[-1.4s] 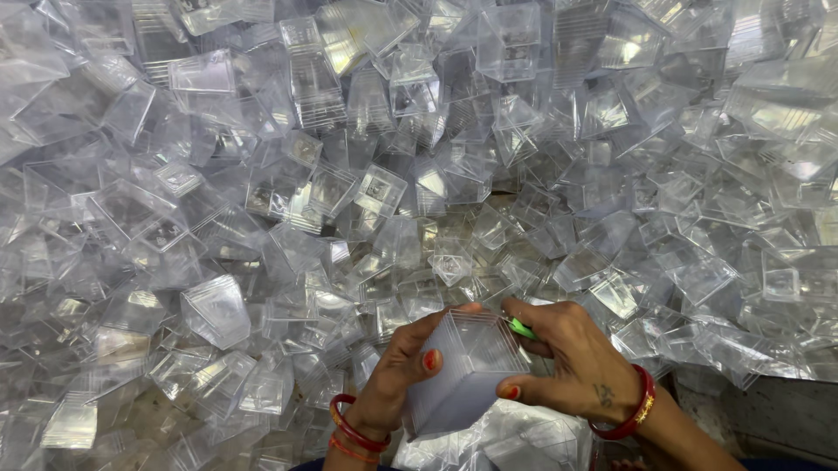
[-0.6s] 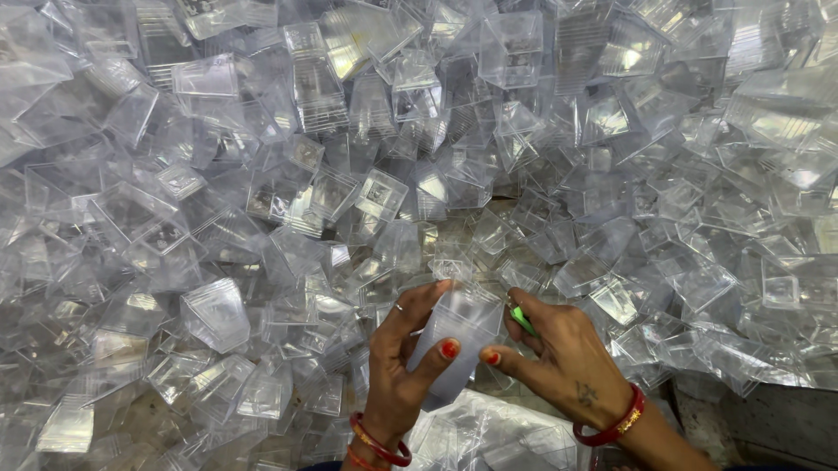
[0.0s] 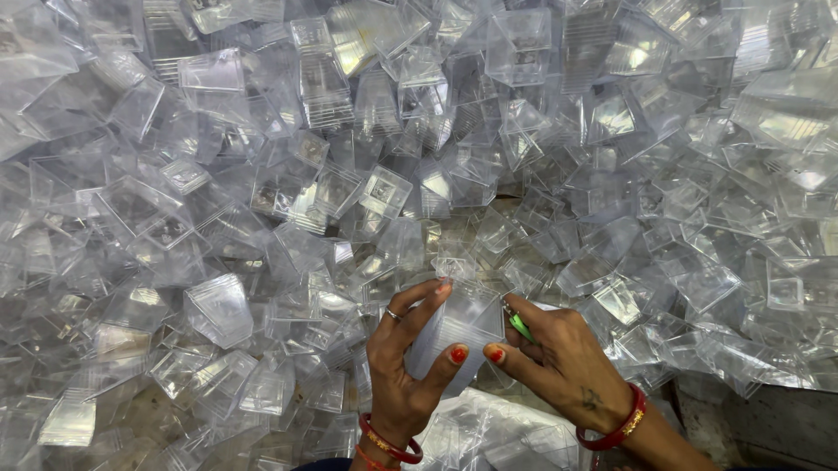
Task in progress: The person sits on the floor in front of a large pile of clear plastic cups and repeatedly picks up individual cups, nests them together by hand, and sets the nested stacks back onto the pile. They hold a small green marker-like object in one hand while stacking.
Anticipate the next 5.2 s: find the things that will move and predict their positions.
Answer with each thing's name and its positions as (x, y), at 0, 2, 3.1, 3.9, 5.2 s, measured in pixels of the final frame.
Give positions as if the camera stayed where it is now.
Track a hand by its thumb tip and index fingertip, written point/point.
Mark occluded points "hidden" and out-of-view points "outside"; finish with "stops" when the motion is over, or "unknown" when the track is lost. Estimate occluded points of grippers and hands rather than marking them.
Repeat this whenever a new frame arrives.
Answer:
green-handled knife: (519, 323) hidden hidden hidden (556, 279)
left hand: (462, 348)/(446, 289) outside outside outside (482, 299)/(463, 254)

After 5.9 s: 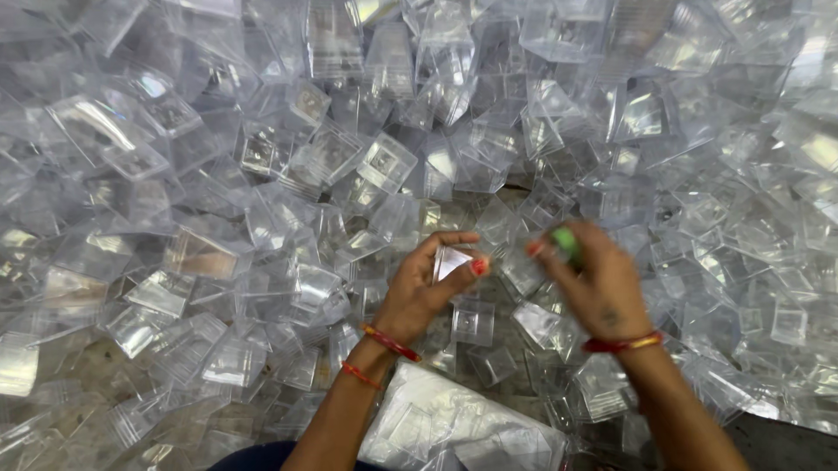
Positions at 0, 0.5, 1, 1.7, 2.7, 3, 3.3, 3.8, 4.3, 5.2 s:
green-handled knife: (564, 242) (529, 269) (522, 250) (531, 283) (537, 218) (545, 251) (508, 304) (538, 297) (525, 315) (537, 290)
stack of clear plastic cups: (454, 264) (485, 282) (465, 270) (484, 287) (443, 256) (482, 268) (486, 279) (474, 291) (476, 296) (493, 287)
left hand: (482, 276)/(476, 239) (488, 262)/(483, 219) (437, 222)/(484, 240) (459, 239)/(518, 246) (430, 220)/(449, 217) (487, 252)/(483, 226) (487, 254)/(510, 241) (463, 242)/(483, 259) (462, 242)/(488, 225) (518, 291)/(503, 237)
right hand: (530, 254)/(538, 246) (515, 270)/(506, 253) (536, 255)/(519, 252) (502, 320)/(532, 298) (517, 222)/(533, 210) (522, 253)/(510, 255) (510, 309)/(499, 296) (506, 330)/(530, 316) (493, 332)/(513, 323) (536, 290)/(517, 288)

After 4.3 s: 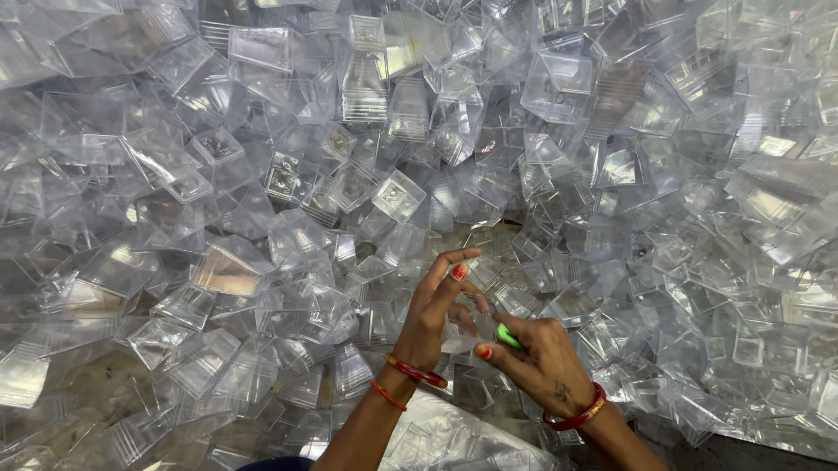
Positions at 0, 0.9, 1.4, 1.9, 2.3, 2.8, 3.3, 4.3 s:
green-handled knife: (508, 336) (519, 315) (510, 331) (511, 347) (526, 319) (570, 309) (572, 317) (566, 305)
stack of clear plastic cups: (465, 317) (480, 310) (469, 321) (469, 321) (424, 284) (443, 289) (462, 311) (428, 299)
left hand: (455, 267)/(476, 254) (504, 311)/(491, 264) (450, 284)/(483, 304) (448, 287)/(480, 306) (395, 249)/(436, 256) (455, 273)/(460, 266) (492, 303)/(489, 277) (415, 266)/(433, 249)
right hand: (479, 351)/(497, 344) (518, 314)/(501, 313) (477, 353)/(503, 349) (483, 348)/(499, 353) (497, 334)/(511, 322) (524, 337)/(526, 292) (531, 345)/(527, 295) (528, 306)/(526, 291)

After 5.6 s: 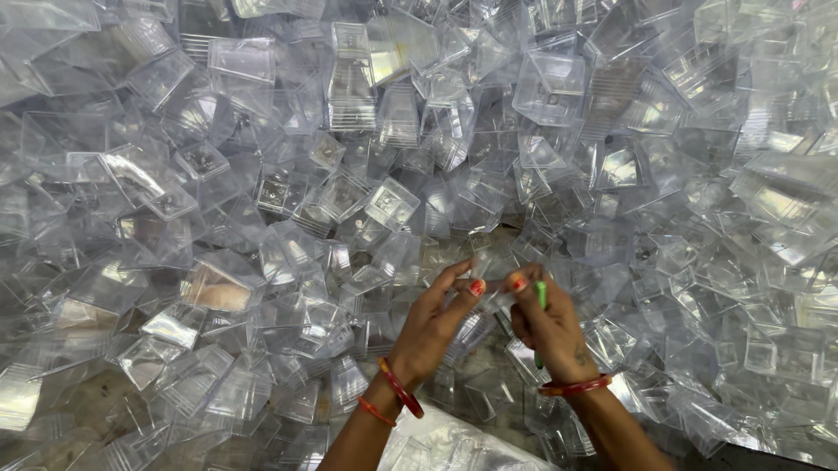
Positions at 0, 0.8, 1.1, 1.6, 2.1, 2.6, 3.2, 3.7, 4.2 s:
green-handled knife: (541, 296) (480, 296) (583, 315) (582, 319) (560, 314) (531, 298) (564, 280) (546, 337) (602, 274)
stack of clear plastic cups: (469, 322) (400, 281) (458, 306) (480, 329) (428, 294) (460, 303) (460, 309) (487, 334) (463, 323)
left hand: (477, 289)/(477, 260) (379, 235)/(405, 237) (494, 308)/(480, 293) (512, 334)/(499, 293) (418, 252)/(433, 248) (475, 284)/(470, 271) (487, 297)/(478, 266) (505, 315)/(500, 285) (457, 280)/(474, 282)
right hand: (519, 281)/(506, 289) (467, 304)/(465, 295) (548, 314)/(532, 307) (549, 319)/(528, 316) (539, 308)/(547, 304) (508, 299)/(527, 297) (525, 283)/(517, 278) (523, 321)/(513, 323) (597, 284)/(602, 264)

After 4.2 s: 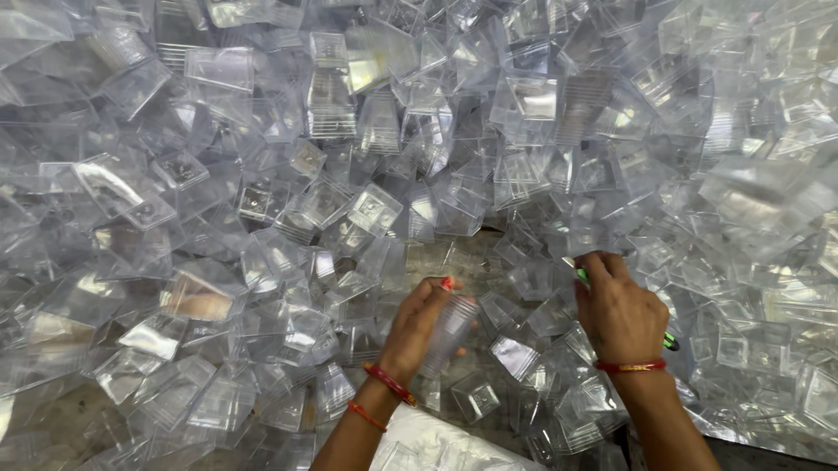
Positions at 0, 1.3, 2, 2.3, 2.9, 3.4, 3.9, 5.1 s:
green-handled knife: (583, 276) (543, 305) (532, 307) (521, 309) (570, 215) (536, 322) (508, 303) (461, 330)
stack of clear plastic cups: (448, 328) (480, 346) (477, 345) (462, 329) (451, 323) (403, 301) (408, 301) (401, 298)
left hand: (441, 286)/(459, 287) (500, 331)/(477, 318) (489, 325)/(474, 316) (463, 300)/(466, 276) (441, 275)/(466, 266) (379, 250)/(405, 238) (396, 254)/(411, 240) (369, 253)/(396, 246)
right hand: (579, 286)/(583, 267) (520, 313)/(500, 282) (510, 312)/(490, 280) (504, 312)/(499, 277) (528, 221)/(551, 188) (512, 322)/(517, 308) (496, 305)/(491, 292) (447, 342)/(461, 321)

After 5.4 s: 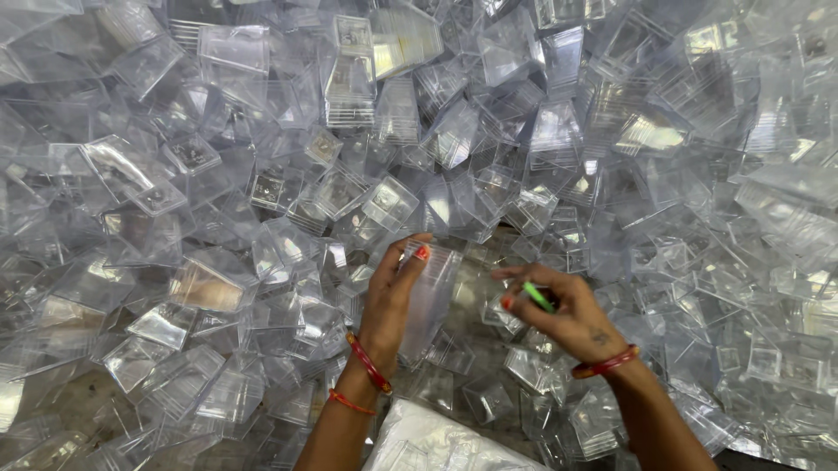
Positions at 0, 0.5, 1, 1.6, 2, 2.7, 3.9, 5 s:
green-handled knife: (537, 296) (535, 292) (563, 275) (467, 339) (557, 284) (540, 302) (564, 288) hidden
stack of clear plastic cups: (426, 301) (442, 301) (424, 294) (412, 288) (458, 328) (380, 275) (483, 337) (472, 335)
left hand: (422, 254)/(430, 239) (452, 275)/(454, 239) (442, 270)/(437, 234) (415, 252)/(408, 217) (481, 317)/(474, 257) (368, 231)/(370, 205) (500, 339)/(508, 289) (471, 308)/(494, 278)
right hand: (514, 301)/(507, 300) (492, 303)/(488, 281) (522, 276)/(520, 275) (468, 330)/(454, 318) (523, 278)/(524, 248) (518, 330)/(534, 301) (526, 302)/(524, 286) (523, 288)/(508, 278)

